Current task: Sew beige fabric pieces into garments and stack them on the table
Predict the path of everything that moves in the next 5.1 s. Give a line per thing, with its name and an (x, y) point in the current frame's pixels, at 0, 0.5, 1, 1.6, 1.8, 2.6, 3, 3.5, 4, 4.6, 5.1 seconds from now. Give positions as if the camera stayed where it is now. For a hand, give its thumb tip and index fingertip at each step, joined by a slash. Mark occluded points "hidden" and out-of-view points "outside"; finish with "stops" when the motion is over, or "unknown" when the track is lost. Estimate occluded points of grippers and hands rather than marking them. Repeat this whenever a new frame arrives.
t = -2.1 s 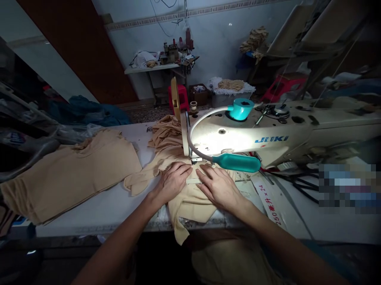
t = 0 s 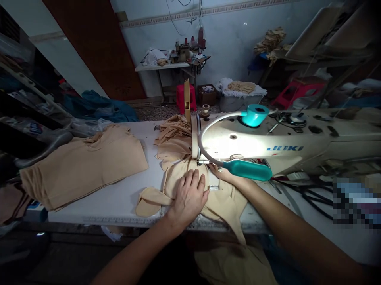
beige fabric garment: (199, 190) (192, 190) (192, 189) (191, 192) (193, 192) (197, 197) (198, 196) (197, 197) (194, 193) stops
left hand: (207, 189)/(205, 175) (183, 211)/(191, 210) (171, 209)/(182, 206) (173, 217)/(190, 211) (168, 219)/(179, 217) (176, 205)/(176, 195) (174, 199)/(169, 205) (180, 204)/(186, 198) (204, 234)/(207, 219) (202, 233)/(208, 230) (203, 235)/(208, 233)

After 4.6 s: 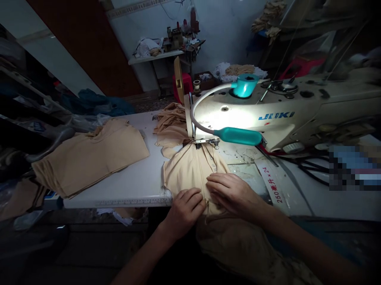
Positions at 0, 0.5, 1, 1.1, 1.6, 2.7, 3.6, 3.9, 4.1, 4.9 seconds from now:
left hand: (202, 205)/(208, 203) (204, 206)/(209, 205) (211, 211)/(209, 204) (211, 211)/(208, 206) (199, 174)/(202, 168) (201, 182)/(205, 176) (192, 161)/(199, 153) (194, 189)/(198, 191) (187, 196)/(193, 197) (198, 199)/(201, 201)
right hand: (217, 191)/(207, 188) (217, 192)/(209, 191) (216, 197)/(205, 190) (216, 197)/(205, 190) (216, 202)/(206, 195) (209, 192)/(201, 178) (211, 173)/(214, 176) (203, 230)/(204, 231) (203, 194)/(202, 198) (207, 173)/(208, 173)

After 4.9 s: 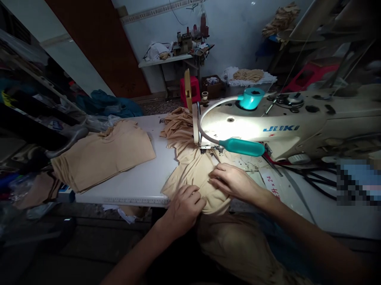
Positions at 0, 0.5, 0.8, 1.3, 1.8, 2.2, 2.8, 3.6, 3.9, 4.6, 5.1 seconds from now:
beige fabric garment: (196, 175) (195, 178) (196, 177) (199, 175) (198, 176) (199, 174) (198, 175) (203, 173) (202, 172) (201, 166) (194, 170)
left hand: (201, 203)/(204, 206) (198, 191)/(196, 184) (197, 190)/(196, 194) (187, 190)/(192, 190) (206, 204)/(209, 205) (205, 205)/(207, 207) (204, 208)/(206, 211) (202, 176)/(206, 168) (199, 169)/(203, 163) (196, 163)/(204, 159) (196, 194)/(197, 200)
right hand: (211, 179)/(211, 179) (204, 181)/(200, 178) (204, 179)/(202, 176) (214, 187)/(213, 191) (215, 190)/(210, 191) (218, 196)/(212, 197) (217, 193)/(208, 189) (214, 197)/(205, 189) (211, 189)/(204, 180) (211, 174)/(207, 167) (210, 196)/(207, 199)

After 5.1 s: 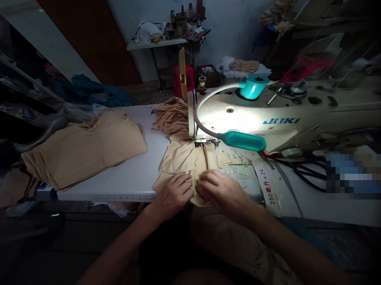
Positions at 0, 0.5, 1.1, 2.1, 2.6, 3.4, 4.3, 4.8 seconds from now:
left hand: (190, 190)/(190, 195) (200, 188)/(193, 191) (196, 163)/(193, 166) (189, 172)/(198, 170) (191, 173)/(197, 172) (190, 176)/(192, 171) (184, 154)/(177, 149) (169, 176)/(181, 171)
right hand: (204, 192)/(201, 194) (202, 166)/(201, 167) (202, 160)/(198, 160) (205, 186)/(202, 182) (203, 178)/(201, 170) (201, 186)/(197, 173) stops

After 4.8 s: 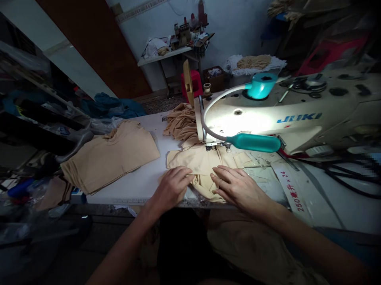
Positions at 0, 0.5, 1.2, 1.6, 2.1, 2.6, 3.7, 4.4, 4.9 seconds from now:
left hand: (182, 180)/(193, 174) (184, 193)/(186, 187) (190, 203)/(183, 205) (204, 177)/(211, 170) (203, 168)/(210, 163) (200, 159)/(209, 154) (190, 155)/(186, 156) (204, 169)/(206, 154) (209, 174)/(210, 156)
right hand: (217, 188)/(211, 177) (217, 188)/(211, 178) (216, 188)/(211, 178) (217, 188)/(211, 177) (213, 177)/(210, 164) (211, 166)/(208, 155) (236, 154)/(226, 149) (221, 161)/(219, 161) (223, 164)/(215, 160)

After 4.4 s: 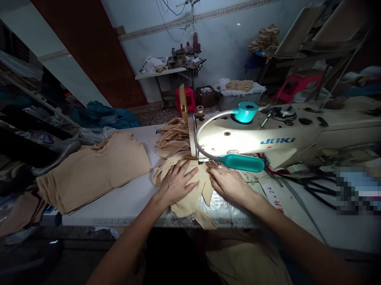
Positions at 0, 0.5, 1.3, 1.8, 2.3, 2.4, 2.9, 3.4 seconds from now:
left hand: (196, 184)/(199, 168) (201, 189)/(202, 171) (198, 177)/(201, 178) (202, 188)/(206, 182) (202, 188)/(206, 181) (202, 188)/(205, 180) (203, 188)/(206, 180) (204, 184)/(206, 177)
right hand: (213, 177)/(211, 176) (214, 179)/(207, 175) (203, 193)/(202, 188) (210, 189)/(205, 182) (208, 181)/(205, 171) (208, 180)/(205, 170) (209, 187)/(206, 177) (210, 185)/(206, 175)

